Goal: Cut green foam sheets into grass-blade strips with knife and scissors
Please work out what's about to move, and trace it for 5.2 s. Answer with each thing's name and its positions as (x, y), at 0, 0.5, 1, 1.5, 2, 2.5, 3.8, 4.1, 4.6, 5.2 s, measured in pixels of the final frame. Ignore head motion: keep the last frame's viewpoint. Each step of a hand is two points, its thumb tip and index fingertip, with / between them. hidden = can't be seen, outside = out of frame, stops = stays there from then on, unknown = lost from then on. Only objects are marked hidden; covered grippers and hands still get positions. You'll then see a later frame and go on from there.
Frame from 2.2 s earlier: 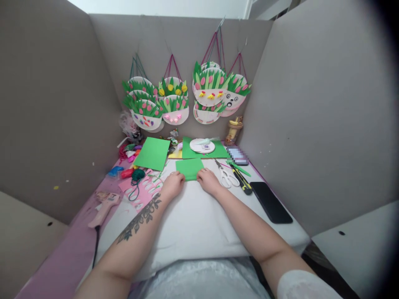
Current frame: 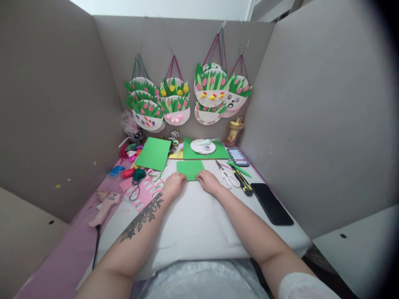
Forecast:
black and yellow utility knife: (243, 183) (243, 183) (236, 170) (228, 170) (209, 178) (212, 177) (227, 182) (227, 182) (221, 177) (217, 176)
right hand: (199, 177)/(197, 179) (204, 175)/(202, 176) (236, 172)/(238, 169) (227, 173)/(225, 168) (210, 179)/(209, 178) (215, 177)/(210, 174) (196, 178)/(196, 180) (198, 177)/(197, 176) (218, 176)/(220, 169) (220, 178)/(210, 172)

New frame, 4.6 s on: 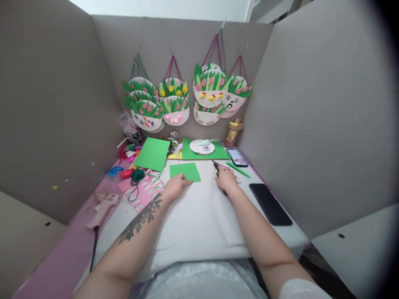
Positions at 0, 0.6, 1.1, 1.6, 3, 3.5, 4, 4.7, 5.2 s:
left hand: (185, 184)/(192, 182) (187, 182)/(192, 181) (190, 183)/(195, 181) (190, 183)/(194, 181) (183, 177)/(184, 179) (184, 180)/(191, 177) stops
right hand: (217, 177)/(219, 170) (219, 178)/(209, 173) (222, 180)/(210, 177) (220, 181)/(210, 179) (218, 166)/(220, 166) (215, 175)/(213, 166) (218, 178)/(213, 170) stops

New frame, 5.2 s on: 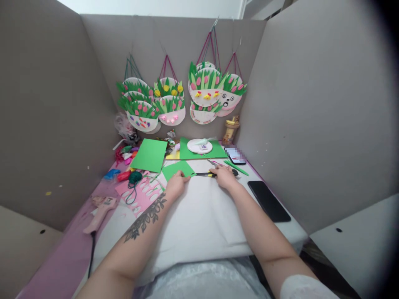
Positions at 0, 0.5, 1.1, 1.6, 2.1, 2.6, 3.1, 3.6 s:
black and yellow utility knife: (213, 174) (211, 177) (212, 179) (213, 174) (211, 174) (211, 175) (204, 179) (200, 182)
left hand: (185, 181)/(190, 178) (186, 180)/(189, 179) (181, 179)/(181, 178) (184, 178)/(182, 180) (184, 182)/(186, 182) stops
right hand: (218, 176)/(209, 172) (215, 179)/(207, 175) (216, 180)/(207, 175) (217, 176)/(209, 172) (217, 175)/(208, 171) (216, 176)/(207, 173) (209, 179)/(201, 176) (204, 183)/(197, 180)

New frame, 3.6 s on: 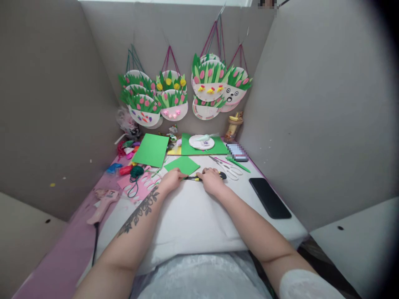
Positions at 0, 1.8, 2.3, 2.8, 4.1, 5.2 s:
black and yellow utility knife: (201, 178) (215, 166) (222, 174) stops
white-handled scissors: (224, 167) (224, 167) (224, 167) (224, 167) (224, 167) (213, 158)
thin green foam strip: hidden hidden hidden (186, 166) (178, 163) (164, 160)
right hand: (205, 179)/(198, 176) (215, 170)/(215, 163) (197, 170)/(193, 166) (199, 168)/(197, 169) (199, 170)/(201, 173) (215, 168)/(215, 169)

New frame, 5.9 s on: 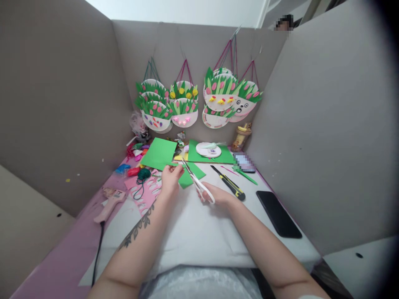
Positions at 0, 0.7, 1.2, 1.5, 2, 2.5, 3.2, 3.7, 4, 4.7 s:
thin green foam strip: (170, 164) (169, 163) (169, 162) (168, 159) (168, 158) (169, 159) (178, 162) stops
left hand: (182, 165)/(177, 166) (182, 166)/(177, 165) (182, 167)/(178, 167) (182, 164)/(175, 166) (179, 164)/(173, 166) (179, 164)/(174, 165) (183, 167)/(181, 170) (185, 170)/(184, 174) stops
right hand: (198, 195)/(199, 192) (199, 195)/(198, 194) (199, 196)/(198, 194) (199, 198)/(201, 195) (204, 201)/(202, 196) stops

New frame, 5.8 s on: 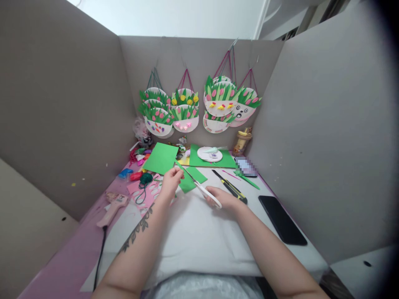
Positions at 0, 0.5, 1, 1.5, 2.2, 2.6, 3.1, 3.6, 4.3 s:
white-handled scissors: (201, 187) (200, 186) (208, 183) (221, 174) (213, 179) (203, 186) (200, 189) stops
thin green foam strip: (180, 166) (182, 167) (174, 164) (198, 185) (192, 187) (168, 163) (170, 165) stops
left hand: (183, 172)/(183, 176) (184, 173)/(184, 176) (176, 169)/(177, 171) (195, 182)/(196, 184) (195, 179)/(191, 184) (178, 166)/(176, 170) (181, 169)/(179, 172) stops
right hand: (209, 205)/(208, 199) (208, 204)/(207, 198) (208, 196)/(209, 194) (210, 183)/(208, 183) (203, 193)/(205, 188) (203, 201)/(205, 197) (205, 206)/(204, 199) (205, 205)/(204, 199) (207, 204)/(207, 200)

